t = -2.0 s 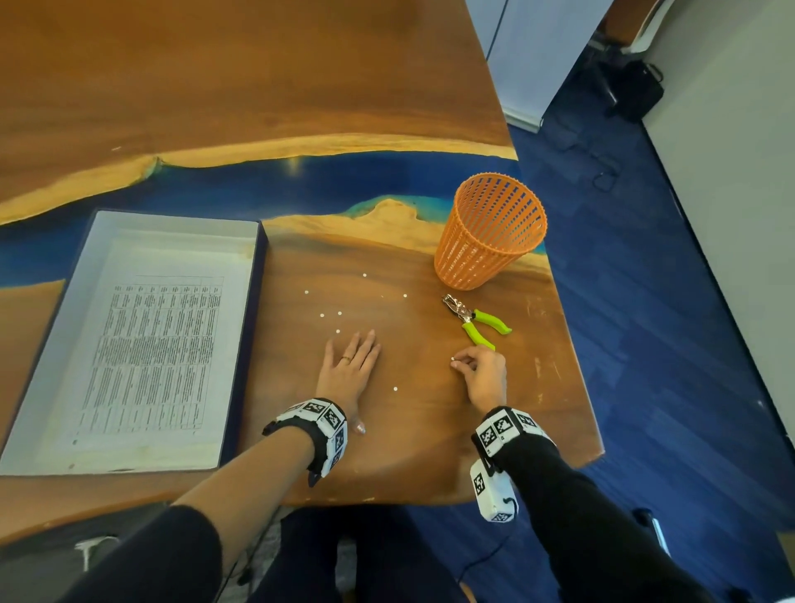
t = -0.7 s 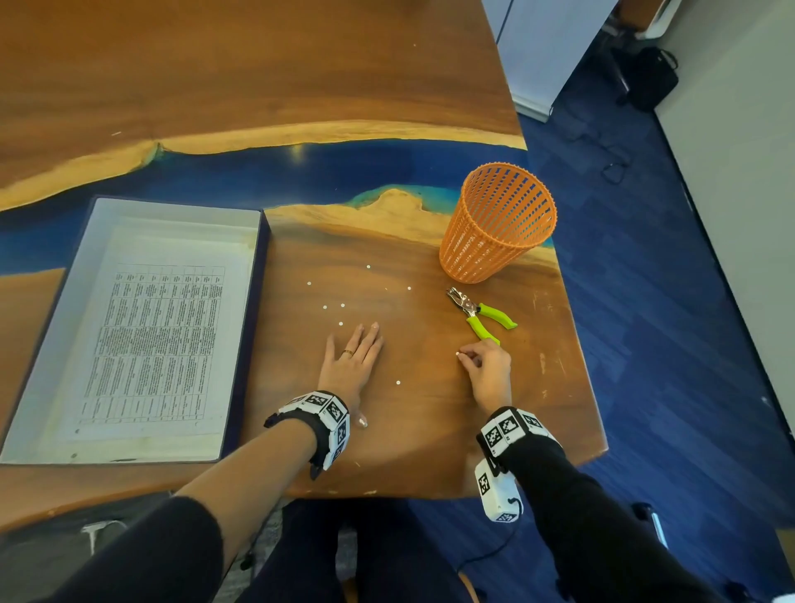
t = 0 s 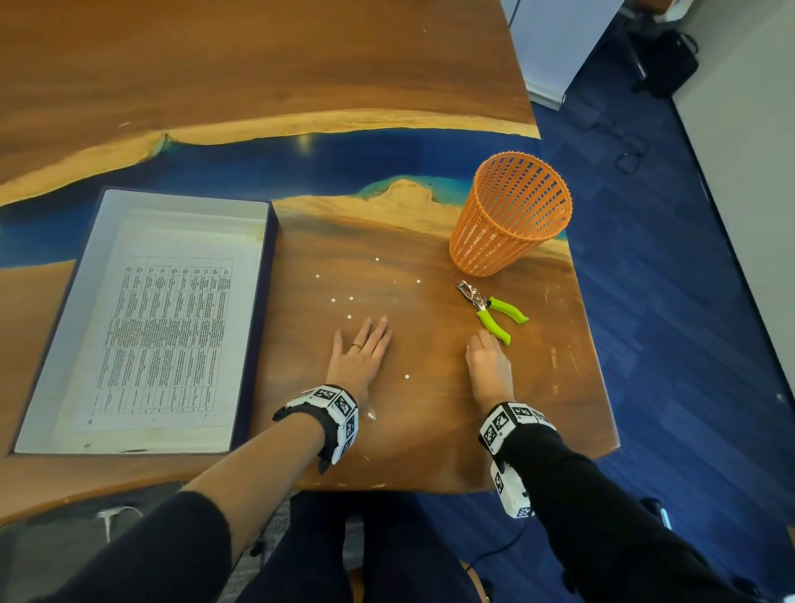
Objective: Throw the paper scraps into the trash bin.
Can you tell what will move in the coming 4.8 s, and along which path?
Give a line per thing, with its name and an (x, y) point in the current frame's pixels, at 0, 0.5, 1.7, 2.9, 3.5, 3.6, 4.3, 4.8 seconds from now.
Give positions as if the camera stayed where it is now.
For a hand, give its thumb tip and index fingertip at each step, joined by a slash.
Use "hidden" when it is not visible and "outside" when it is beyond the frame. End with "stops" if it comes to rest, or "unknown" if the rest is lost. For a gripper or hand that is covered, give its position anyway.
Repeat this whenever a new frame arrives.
small white paper scrap: (470, 348) (470, 348) (470, 348) (470, 348) (470, 348) (473, 350) (482, 310) (518, 198)
right hand: (469, 380)/(469, 366) (471, 345)/(471, 344) (473, 346)/(473, 347) (495, 348)/(488, 350) (476, 350)/(474, 350) (477, 350)/(474, 352) (485, 313)/(479, 313) (520, 199)/(514, 197)

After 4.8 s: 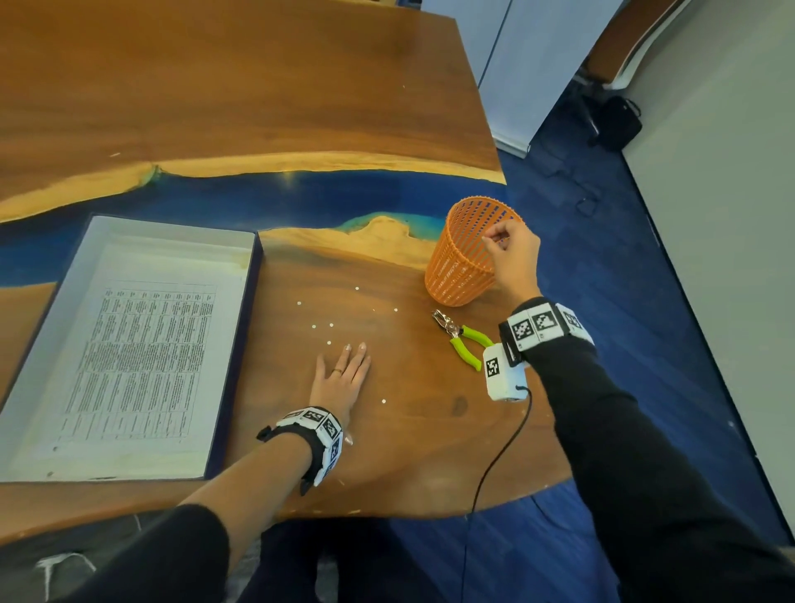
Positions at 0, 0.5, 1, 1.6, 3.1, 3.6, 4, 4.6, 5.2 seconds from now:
small white paper scrap: (384, 401) (384, 401) (384, 401) (384, 403) (486, 250) hidden hidden hidden hidden
left hand: (349, 443)/(364, 352) (349, 443)/(364, 352) (356, 452)/(363, 361) (355, 457)/(363, 367) (366, 443)/(388, 360) (340, 437)/(335, 341) (315, 454)/(297, 357) stops
right hand: (488, 237)/(483, 235) (491, 242)/(491, 240) (391, 390)/(391, 385) (386, 404)/(385, 403) (487, 252)/(492, 246) (423, 271)/(421, 273) (356, 386)/(356, 382) stops

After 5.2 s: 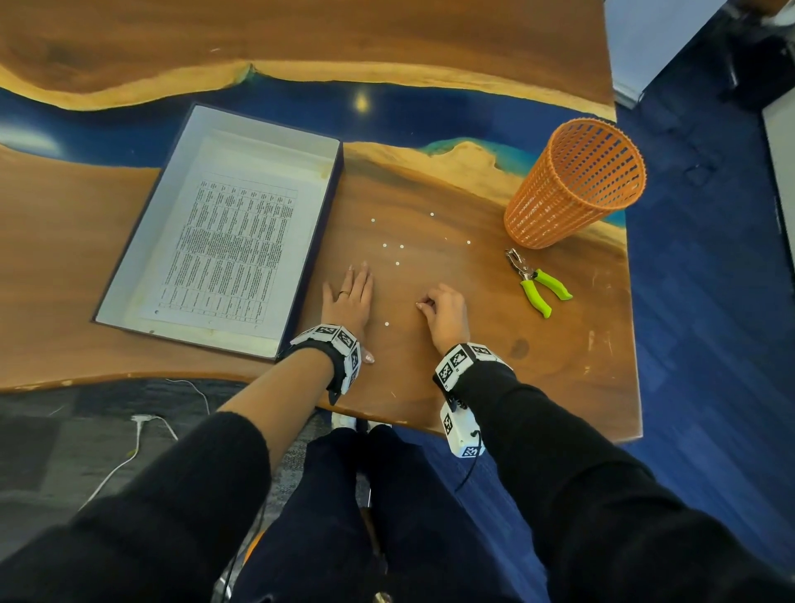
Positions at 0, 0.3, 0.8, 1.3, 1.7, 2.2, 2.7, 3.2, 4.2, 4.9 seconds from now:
small white paper scrap: (417, 303) (419, 301) (454, 250) (581, 169) hidden hidden hidden hidden hidden hidden
small white paper scrap: (386, 323) (386, 323) (386, 323) (386, 323) (386, 323) (386, 323) (386, 323) (388, 322) (391, 318) (519, 174)
left hand: (371, 364)/(365, 272) (370, 364)/(365, 271) (372, 361)/(365, 271) (377, 332)/(369, 270) (373, 330)/(369, 269) (365, 334)/(367, 271) (367, 337)/(366, 273) (370, 335)/(367, 272) (367, 339)/(366, 273) (367, 332)/(369, 272)
right hand: (421, 303)/(422, 306) (422, 303)/(422, 306) (453, 255)/(452, 258) (587, 171)/(586, 171) (583, 166)/(587, 160) (404, 311)/(407, 311) (387, 326)/(387, 321) (391, 324)/(390, 326) (392, 320)/(391, 324) (523, 176)/(516, 179)

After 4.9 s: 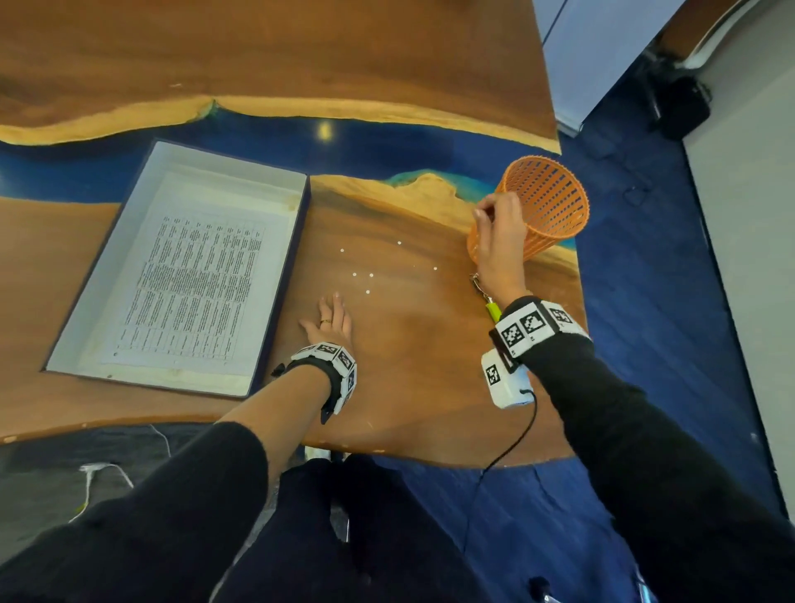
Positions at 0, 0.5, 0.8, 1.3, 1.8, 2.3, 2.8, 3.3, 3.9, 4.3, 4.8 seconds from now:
small white paper scrap: (478, 209) (548, 188) hidden hidden hidden hidden hidden hidden hidden hidden hidden
small white paper scrap: (368, 292) (368, 292) (368, 292) (368, 292) (368, 292) (366, 291) (364, 289) (371, 281) (513, 165) (552, 194) hidden
left hand: (341, 362)/(340, 302) (341, 344)/(341, 301) (345, 349)/(341, 300) (342, 340)/(334, 281) (341, 313)/(336, 275) (348, 313)/(336, 275) (346, 317)/(337, 274) (343, 321)/(337, 275) (371, 316)/(379, 279) (370, 336)/(376, 286) (354, 325)/(356, 273)
right hand: (482, 211)/(476, 214) (559, 187)/(550, 201) (558, 193)/(551, 196) (442, 219)/(445, 221) (374, 290)/(374, 289) (369, 288)/(372, 292) (367, 289)/(368, 289) (372, 279)/(377, 278) (516, 164)/(511, 169) (555, 196)/(556, 195) (554, 185)/(553, 186)

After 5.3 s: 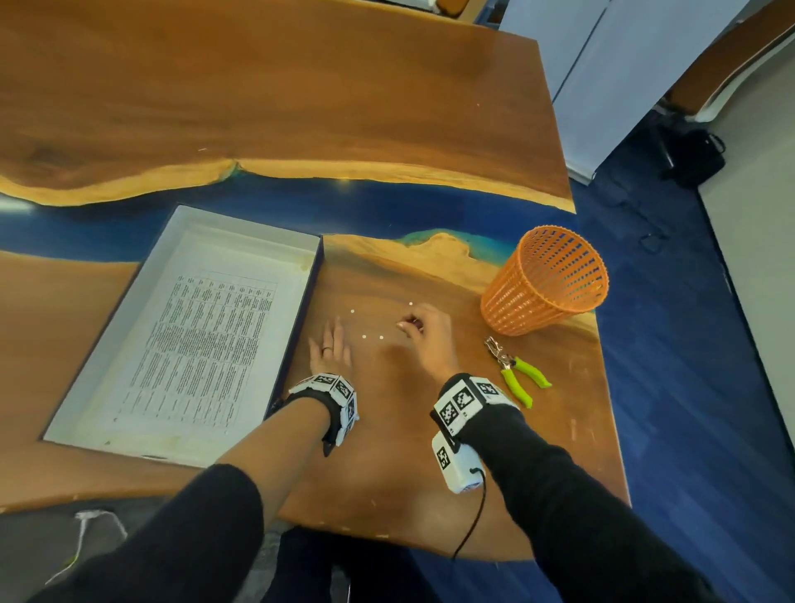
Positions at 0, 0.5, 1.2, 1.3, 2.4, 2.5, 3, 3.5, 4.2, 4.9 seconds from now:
small white paper scrap: (381, 337) (381, 337) (381, 337) (381, 337) (383, 337) (383, 338) (384, 338) (391, 332) (553, 255) hidden
left hand: (345, 388)/(338, 328) (348, 368)/(340, 327) (344, 377)/(340, 325) (344, 377)/(340, 325) (345, 375)/(340, 327) (345, 373)/(340, 327) (345, 376)/(339, 327) (343, 373)/(341, 327) (406, 390)/(415, 332) (403, 392)/(408, 331)
right hand: (401, 323)/(399, 326) (384, 336)/(384, 335) (384, 335)/(385, 340) (383, 337)/(385, 340) (384, 338)/(387, 340) (384, 337)/(386, 340) (385, 339)/(388, 342) (392, 332)/(392, 336) (558, 256)/(554, 261) (518, 255)/(522, 261)

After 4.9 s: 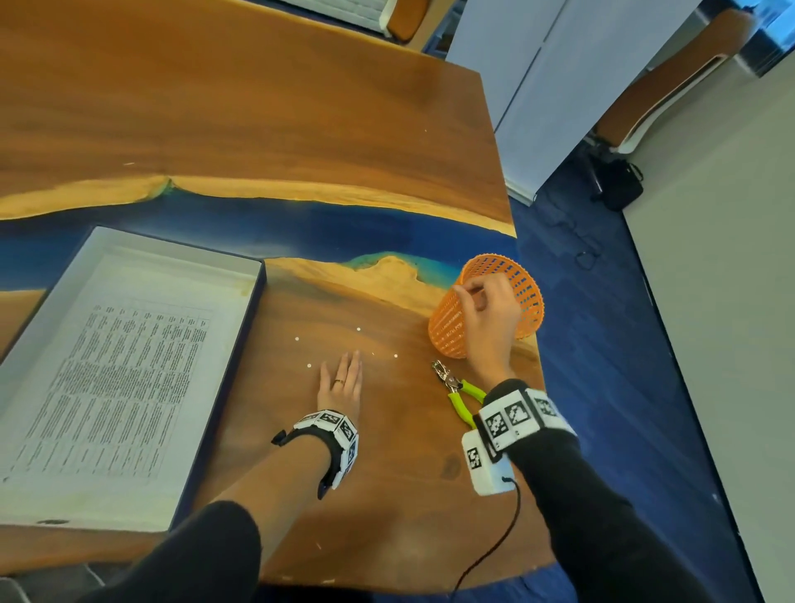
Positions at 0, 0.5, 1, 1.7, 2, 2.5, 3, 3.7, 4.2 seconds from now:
small white paper scrap: (396, 356) (396, 356) (396, 356) (394, 357) (394, 357) (397, 351) (420, 295) (500, 293) hidden
left hand: (351, 421)/(356, 358) (354, 413)/(358, 361) (353, 415)/(358, 360) (351, 415)/(356, 361) (350, 414)/(356, 361) (350, 417)/(357, 361) (350, 420)/(360, 362) (346, 416)/(359, 369) (332, 425)/(320, 347)
right hand: (460, 285)/(464, 291) (401, 359)/(400, 355) (399, 357)/(397, 357) (397, 358)/(396, 358) (399, 356)/(396, 357) (401, 350)/(398, 351) (420, 295)/(417, 298) (500, 291)/(499, 302) (448, 274)/(447, 276)

